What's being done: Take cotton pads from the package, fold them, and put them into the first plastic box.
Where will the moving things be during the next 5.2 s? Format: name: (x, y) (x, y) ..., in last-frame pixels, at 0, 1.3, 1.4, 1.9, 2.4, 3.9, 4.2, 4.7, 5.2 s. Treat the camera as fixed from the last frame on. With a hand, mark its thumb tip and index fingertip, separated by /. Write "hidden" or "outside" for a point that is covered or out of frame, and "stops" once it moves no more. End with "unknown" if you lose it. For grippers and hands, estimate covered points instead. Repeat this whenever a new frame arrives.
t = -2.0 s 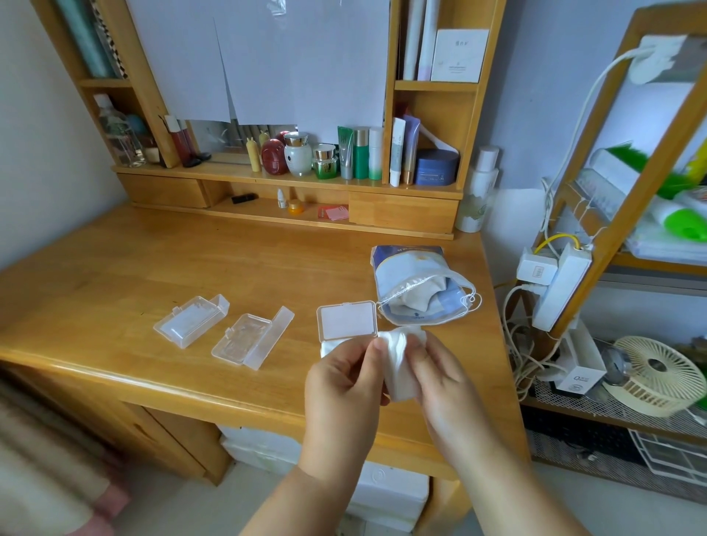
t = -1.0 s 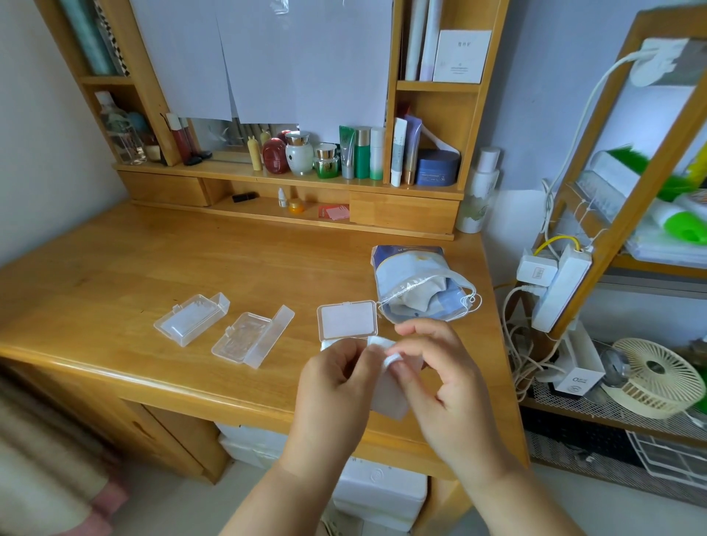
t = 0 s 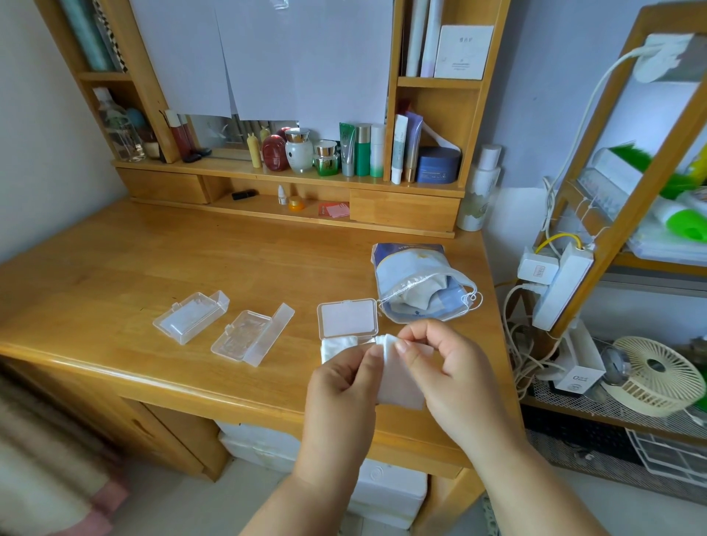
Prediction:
white cotton pad: (399, 374) (362, 340) (366, 343) (369, 356) (364, 358) (366, 321) (364, 335) (371, 353) (364, 361)
left hand: (377, 341)/(407, 352) (342, 341)/(356, 333) (347, 345)/(361, 338) (353, 346)/(370, 347) (359, 358)/(359, 343) (362, 315)/(336, 286) (349, 329)/(350, 331) (355, 339)/(355, 335) (358, 343)/(357, 340)
right hand: (394, 340)/(394, 347) (399, 343)/(393, 342) (393, 346)/(389, 344) (378, 344)/(369, 338) (367, 352)/(363, 337) (370, 330)/(371, 324) (398, 328)/(399, 321) (385, 344)/(377, 341) (367, 359)/(363, 350)

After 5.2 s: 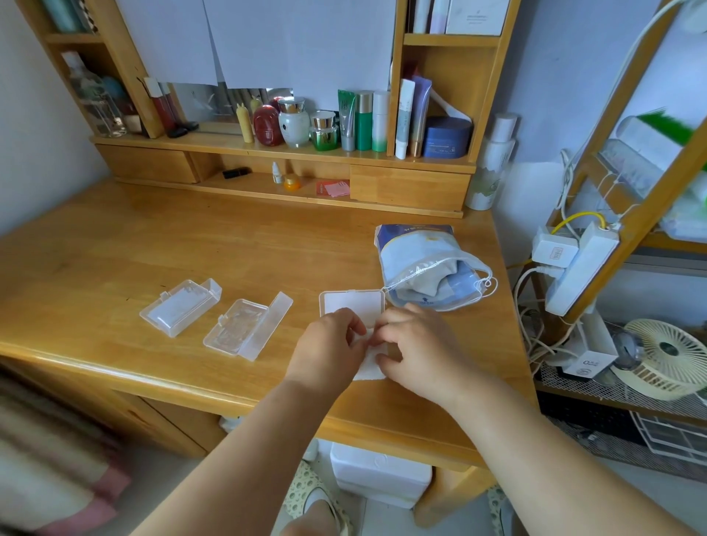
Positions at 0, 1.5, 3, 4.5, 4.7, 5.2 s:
white cotton pad: (369, 354) (365, 354) (356, 349) (351, 338) (351, 354) (345, 352)
left hand: (363, 335)/(361, 331) (358, 348)/(361, 356) (341, 380)/(350, 385) (357, 392)/(362, 362) (334, 389)/(339, 368) (325, 381)/(331, 378)
right hand: (373, 351)/(368, 342) (379, 341)/(369, 355) (382, 348)/(352, 340) (366, 378)/(350, 334) (369, 383)/(352, 345) (354, 386)/(355, 370)

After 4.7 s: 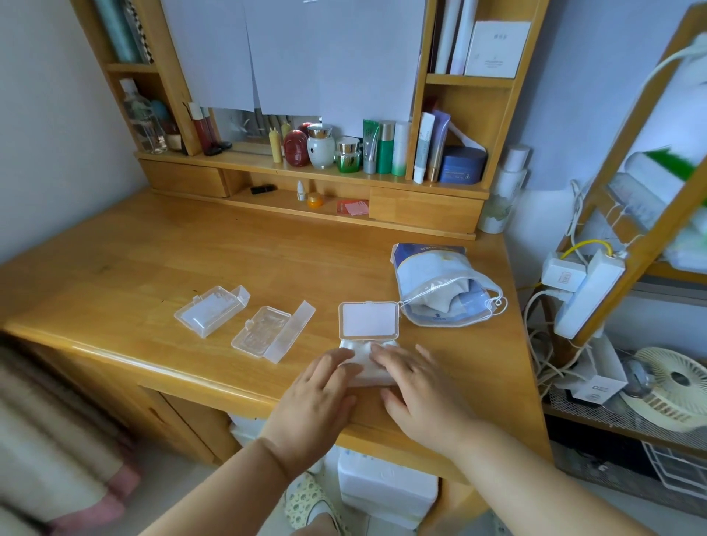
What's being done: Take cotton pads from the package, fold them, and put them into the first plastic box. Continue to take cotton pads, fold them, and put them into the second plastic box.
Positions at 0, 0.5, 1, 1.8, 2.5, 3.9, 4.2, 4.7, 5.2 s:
clear plastic box with white-lined lid: (369, 340) (369, 340) (369, 340) (369, 340) (369, 340) (357, 292) (357, 283) stops
clear hinged plastic box: (273, 332) (273, 332) (273, 332) (273, 332) (273, 332) (273, 332) (273, 332) (355, 335) (408, 352)
white cotton pad: hidden hidden hidden hidden (382, 330) (362, 302) (362, 292) stops
left hand: (352, 393)/(356, 374) (343, 385)/(349, 383) (354, 386)/(361, 377) (380, 364)/(381, 367) (376, 333)/(356, 314) (352, 326)/(366, 318) (356, 322)/(357, 284) (354, 382)/(362, 377) (409, 377)/(403, 366)
right hand: (383, 390)/(369, 353) (369, 392)/(370, 377) (366, 390)/(363, 367) (442, 291)/(454, 285) (392, 322)/(395, 315) (405, 385)/(398, 375) (406, 383)/(397, 372) (443, 381)/(434, 367) (463, 337)/(454, 323)

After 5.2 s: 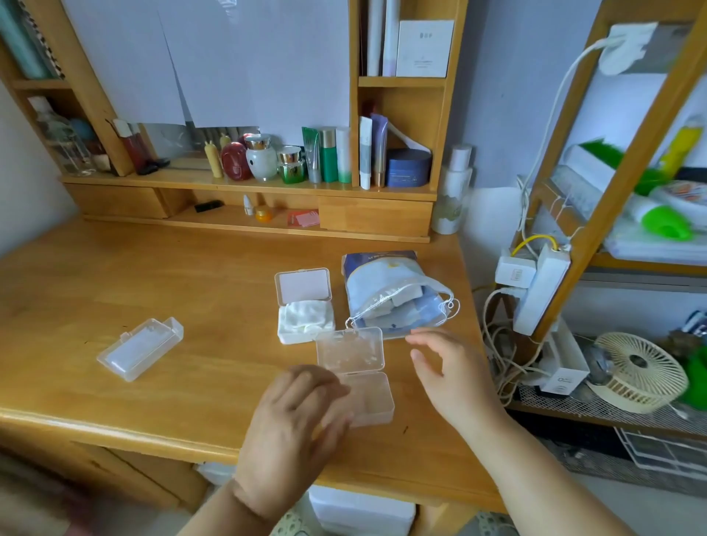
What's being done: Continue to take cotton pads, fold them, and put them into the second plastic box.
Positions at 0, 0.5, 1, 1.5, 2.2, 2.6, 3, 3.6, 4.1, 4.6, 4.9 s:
white cotton pad: hidden hidden hidden (385, 304) (382, 362) (350, 381) (335, 390) (383, 441) (380, 464) (355, 420) (382, 368)
left hand: (352, 406)/(347, 393) (351, 294)/(373, 272) (358, 296)/(376, 272) (357, 296)/(370, 274) (359, 375)/(357, 376) (332, 425)/(335, 424) (316, 373)/(327, 393) (379, 425)/(387, 438) (339, 392)/(345, 384) (312, 363)/(323, 369) (337, 413)/(337, 402)
right hand: (414, 351)/(404, 337) (391, 311)/(379, 295) (365, 306)/(374, 296) (395, 316)/(402, 316) (382, 362)/(378, 355) (366, 369)/(349, 360) (344, 376)/(338, 351) (399, 356)/(378, 396) (386, 385)/(366, 402) (360, 416)/(377, 392) (393, 363)/(378, 369)

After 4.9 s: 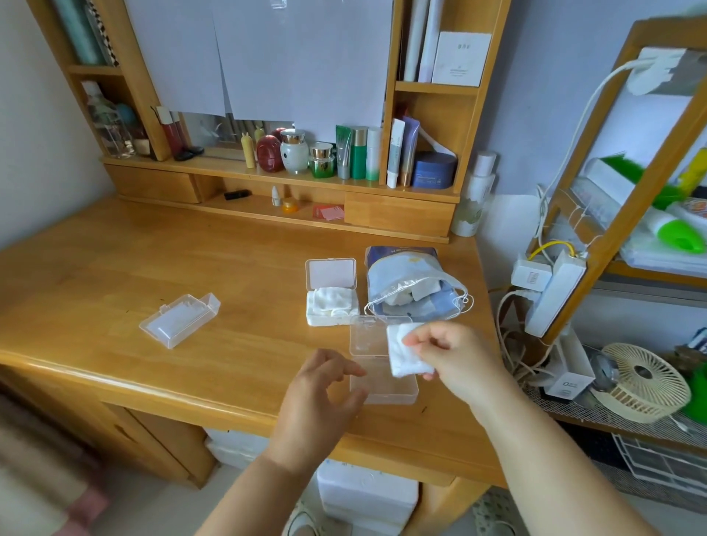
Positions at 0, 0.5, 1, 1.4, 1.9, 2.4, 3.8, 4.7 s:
white cotton pad: (408, 349) (362, 374) (361, 366) (362, 366) (368, 373) (374, 376) (368, 377) (368, 381)
left hand: (365, 387)/(366, 376) (357, 398)/(354, 400) (355, 386)/(362, 369) (352, 388)/(355, 395) (354, 401)/(362, 389) (350, 414)/(374, 384) (354, 405)/(355, 394) (349, 413)/(354, 400)
right hand: (418, 346)/(405, 349) (372, 373)/(360, 367) (358, 371)/(362, 357) (368, 365)/(373, 371) (372, 393)/(376, 390) (387, 393)/(376, 390) (375, 394)/(383, 393) (376, 391)/(370, 370)

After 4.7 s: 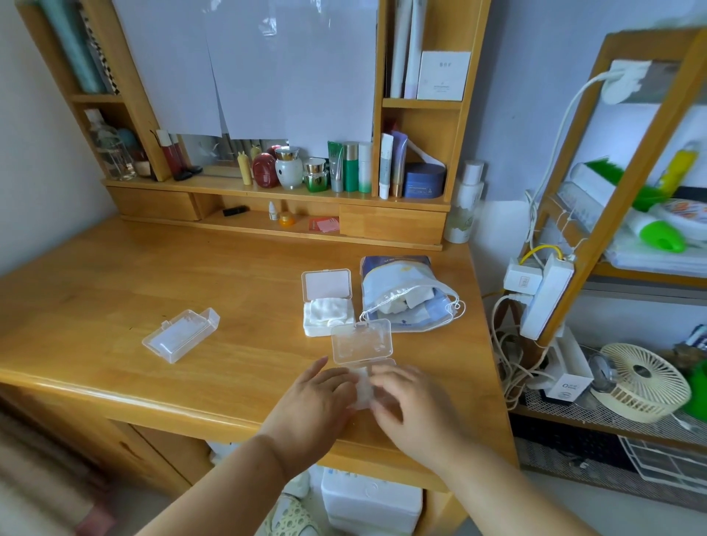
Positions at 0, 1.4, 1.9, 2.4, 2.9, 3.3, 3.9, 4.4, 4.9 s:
white cotton pad: hidden (416, 351) (417, 394) (416, 422) (368, 365) (385, 373) (383, 374) (376, 375) (373, 377)
left hand: (346, 421)/(351, 408) (380, 369)/(369, 347) (405, 390)/(407, 392) (412, 408)/(417, 422) (350, 364)/(359, 358) (370, 368)/(378, 361) (382, 374)/(374, 353) (369, 388)/(376, 389) (365, 395)/(386, 386)
right hand: (371, 398)/(365, 378) (420, 343)/(411, 324) (412, 364)/(390, 368) (419, 385)/(401, 407) (420, 365)/(413, 356) (399, 382)/(389, 352) (392, 383)/(387, 387) (397, 398)/(382, 387) (391, 406)/(372, 384)

